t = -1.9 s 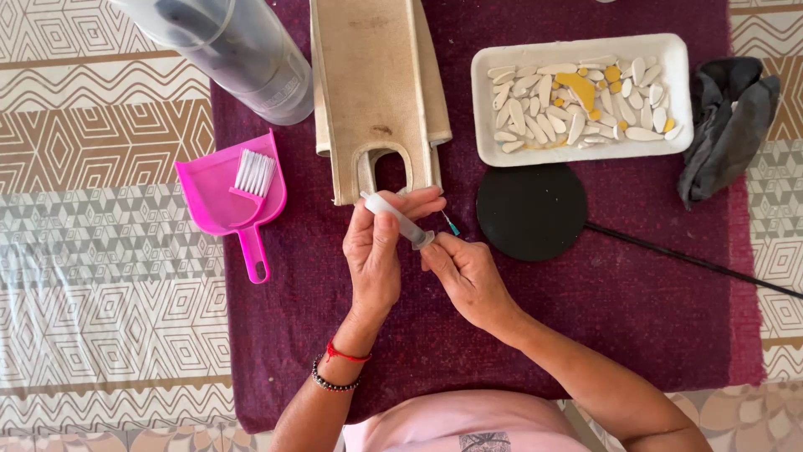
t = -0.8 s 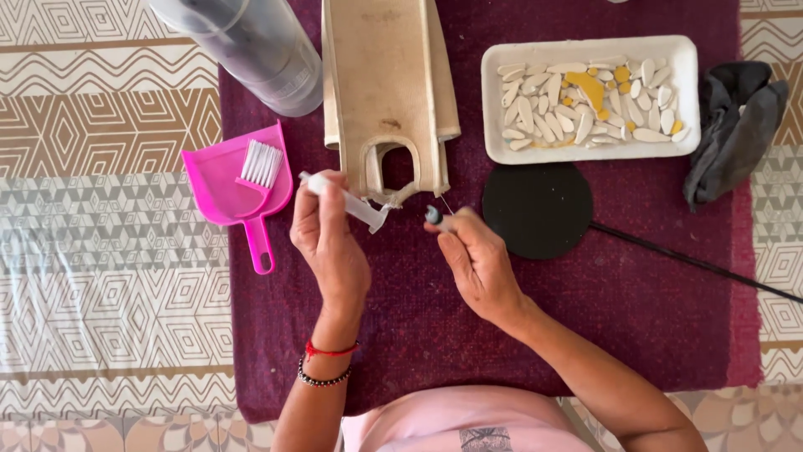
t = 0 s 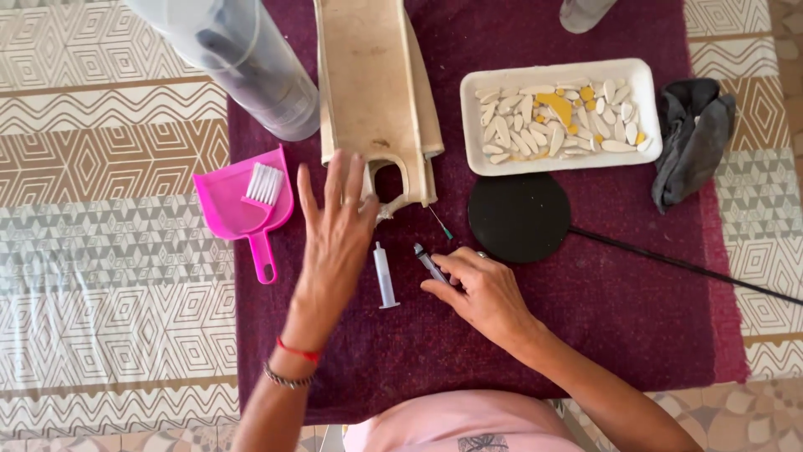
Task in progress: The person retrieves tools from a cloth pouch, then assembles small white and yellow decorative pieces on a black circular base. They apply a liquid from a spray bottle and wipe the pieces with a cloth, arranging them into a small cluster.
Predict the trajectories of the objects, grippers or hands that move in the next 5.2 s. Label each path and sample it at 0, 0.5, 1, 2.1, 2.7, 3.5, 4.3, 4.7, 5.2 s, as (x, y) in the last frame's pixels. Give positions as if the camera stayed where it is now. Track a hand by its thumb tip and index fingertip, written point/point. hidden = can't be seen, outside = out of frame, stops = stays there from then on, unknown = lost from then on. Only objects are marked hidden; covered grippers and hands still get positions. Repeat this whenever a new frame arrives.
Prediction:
beige cloth pouch: (374, 100) (367, 82) (354, 58) (335, 25) (347, 34) (356, 33) (367, 48) stops
blue-handled pliers and metal ruler: hidden hidden hidden hidden hidden hidden (461, 116) (538, 115) (498, 30)
left hand: (360, 215)/(372, 199) (350, 62)/(362, 47) (319, 10)/outside (326, 59)/(358, 32) (329, 61)/(352, 8) (331, 65)/(363, 3) (323, 36)/outside (307, 33)/outside (302, 1)/outside
right hand: (426, 282)/(432, 259) (418, 213)/(416, 192) (391, 164)/(387, 147) (391, 42)/(389, 51) (390, 94)/(387, 85) (405, 44)/(395, 31) (578, 149)/(592, 130) (660, 177)/(688, 161) (542, 68)/(550, 59)

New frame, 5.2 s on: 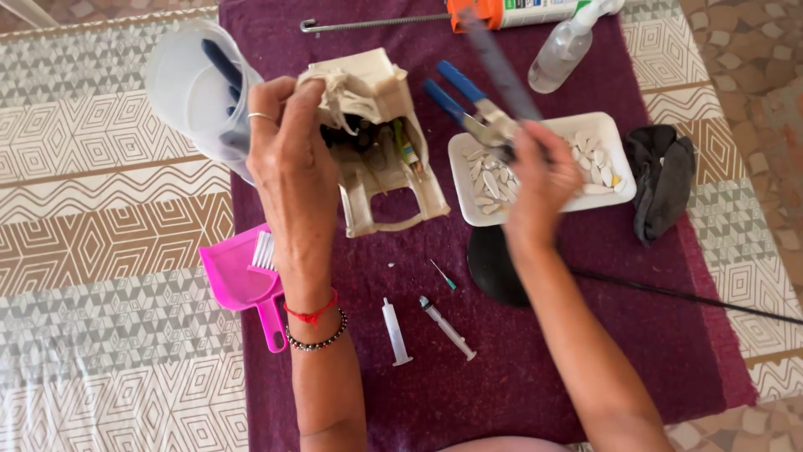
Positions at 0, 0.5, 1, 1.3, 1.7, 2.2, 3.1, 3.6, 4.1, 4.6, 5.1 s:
beige cloth pouch: (374, 138) (373, 140) (364, 130) (377, 127) (364, 129) (375, 134) (374, 132) (371, 125) (384, 124) stops
blue-handled pliers and metal ruler: (483, 113) (414, 96) (409, 67) stops
black-handled scissors: hidden hidden hidden hidden (378, 159) (436, 190) (405, 191) (388, 191) stops
green toothbrush: (405, 146) (405, 146) (405, 146) (405, 146) (405, 146) (405, 146) (405, 146) hidden hidden hidden (364, 192)
left hand: (312, 106)/(323, 87) (308, 120)/(329, 104) (333, 144)/(354, 110) (315, 132)/(346, 111) (304, 116)/(329, 96) (317, 120)/(336, 99) (331, 129)/(351, 97) (340, 133)/(365, 104) (358, 139)/(384, 105) (343, 128)/(363, 89) (334, 123)/(353, 91)
right hand: (522, 134)/(528, 125) (408, 142)/(412, 120) (364, 177)/(339, 163) (325, 139)/(318, 132) (417, 184)/(397, 176) (462, 205)/(456, 201) (370, 232)/(343, 222) (407, 171)/(408, 171) (364, 159)/(384, 146) (356, 212)/(342, 191) (341, 202)/(346, 154)

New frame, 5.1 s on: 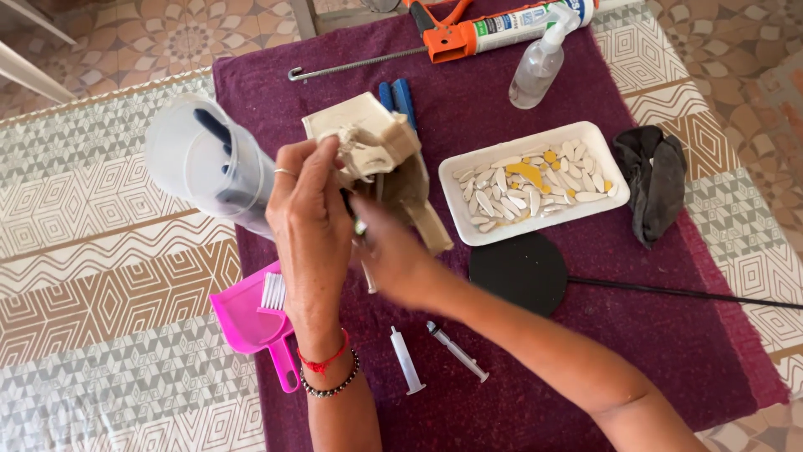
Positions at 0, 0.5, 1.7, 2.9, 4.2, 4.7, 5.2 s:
beige cloth pouch: (374, 166) (380, 165) (381, 169) (379, 174) (381, 170) (392, 173) (386, 167)
black-handled scissors: (380, 228) (380, 228) (380, 228) (380, 228) (380, 228) (380, 228) (411, 225)
syringe with green tip: hidden hidden hidden (430, 312) (431, 343) stops
green toothbrush: (359, 229) hidden (414, 240) (374, 251) stops
left hand: (324, 168)/(338, 138) (348, 181)/(369, 151) (345, 175)/(366, 145) (329, 160)/(339, 131) (347, 176)/(365, 148) (357, 181)/(378, 149) (339, 170)/(353, 131)
right hand: (340, 238)/(341, 191) (369, 181)/(367, 176) (380, 205)/(376, 183) (445, 344)/(448, 336) (393, 143)/(386, 136) (396, 159)/(392, 156) (383, 169)/(382, 167)

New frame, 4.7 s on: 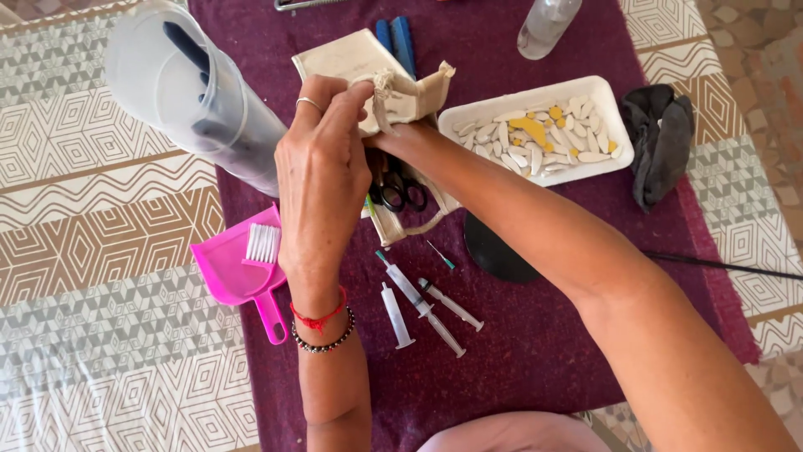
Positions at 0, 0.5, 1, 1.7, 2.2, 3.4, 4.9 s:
beige cloth pouch: (383, 116) (376, 108) (381, 106) (355, 118) (379, 116) (365, 101) (343, 147)
black-handled scissors: (397, 182) (405, 173) (402, 181) (489, 270) (512, 233) (506, 114) hidden
bunch of amber glass cutter and wooden sticks: hidden hidden (396, 153) (437, 191) (523, 155) (460, 61) (426, 94)
left hand: (342, 123)/(367, 85) (322, 110)/(339, 62) (339, 111)/(355, 65) (287, 112)/(302, 66) (297, 92)/(314, 65) (365, 183)/(386, 148) (383, 136)/(368, 103)
right hand: (386, 109)/(381, 105) (372, 119)/(370, 116) (366, 113)/(371, 118) (436, 182)/(414, 209) (507, 184)/(496, 200) (466, 63)/(445, 83) (436, 76)/(418, 96)

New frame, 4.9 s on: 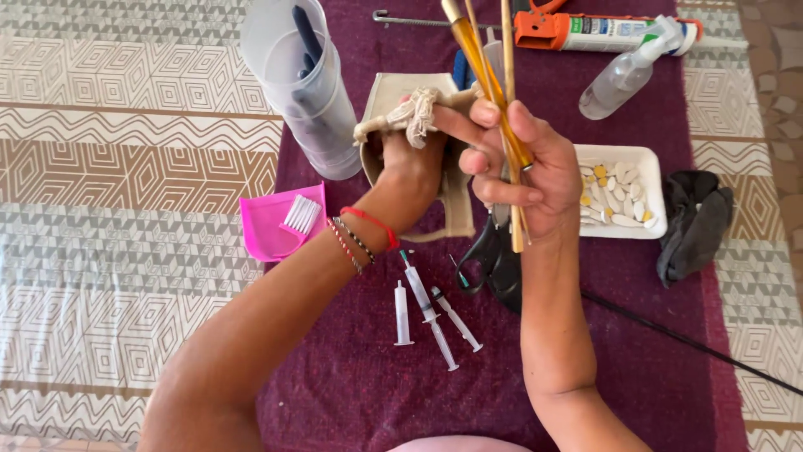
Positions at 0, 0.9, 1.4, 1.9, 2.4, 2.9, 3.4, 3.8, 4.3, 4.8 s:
beige cloth pouch: (417, 141) (439, 145) (429, 140) (445, 135) (430, 132) (436, 130) (433, 145) (435, 143) (427, 154) (427, 154)
black-handled scissors: (499, 232) (551, 223) (527, 187) (561, 186) (540, 192) (563, 206) (553, 210) (557, 210) (542, 216) (543, 247)
bunch of amber glass cutter and wooden sticks: (502, 113) (533, 104) (526, 101) (513, 101) (508, 109) (516, 112) (513, 113) (511, 111) (512, 102) (521, 101)
green toothbrush: hidden hidden (332, 202) (466, 234) (439, 190) hidden hidden hidden (410, 171) (410, 171)
metal tweezers: hidden (416, 153) (370, 183) (441, 200) hidden hidden hidden hidden (389, 195) (394, 123)
left hand: (441, 150)/(436, 118) (390, 189)/(405, 172) (320, 251)/(340, 188) (437, 254)/(436, 223) (405, 208)/(409, 187) (425, 148)/(425, 143) (444, 149)/(440, 147) (454, 182)/(451, 177) (334, 189)/(341, 190) (422, 146)/(385, 86)
right hand: (512, 104)/(492, 116) (542, 104)/(527, 119) (537, 105)/(522, 119) (527, 117)/(514, 134) (526, 123)/(512, 140) (526, 114)/(512, 127) (519, 120)/(508, 129) (522, 115)/(506, 126) (527, 113)/(511, 124) (523, 108)/(507, 123)

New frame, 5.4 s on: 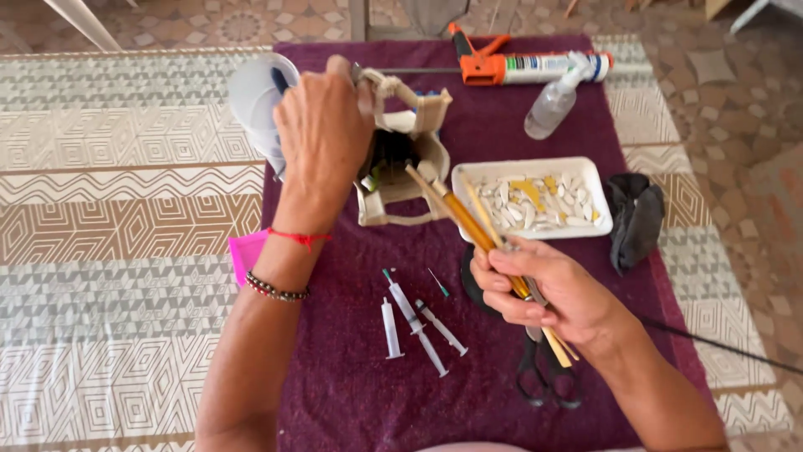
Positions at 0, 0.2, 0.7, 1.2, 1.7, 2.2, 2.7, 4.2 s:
clear syringe barrel: (390, 328) (390, 328) (390, 328) (390, 328) (390, 328) (390, 328) hidden (353, 261)
beige cloth pouch: (399, 148) (408, 152) (418, 157) (401, 79) (379, 149) (386, 175) stops
black-handled scissors: (537, 333) (519, 304) (549, 264) (421, 154) (390, 193) stops
bunch of amber glass cutter and wooden sticks: (492, 251) (473, 233) (484, 211) hidden hidden hidden hidden hidden
metal tweezers: (355, 75) (366, 80) (380, 98) (379, 157) (378, 207) (378, 249) (442, 254) (467, 293)
left hand: (362, 74)/(340, 89) (367, 81)/(352, 94) (382, 103)/(367, 113) (400, 92)/(397, 86) (367, 204)/(367, 195) (376, 233)/(382, 221) (393, 290)/(375, 270) (347, 265)/(357, 250)
right hand: (484, 252)/(493, 278) (441, 220)/(446, 235) (445, 208)/(448, 220) (393, 119)/(391, 133) (369, 170)/(365, 163) (432, 282)/(426, 262) (456, 277)/(440, 273) (452, 291)/(450, 283)

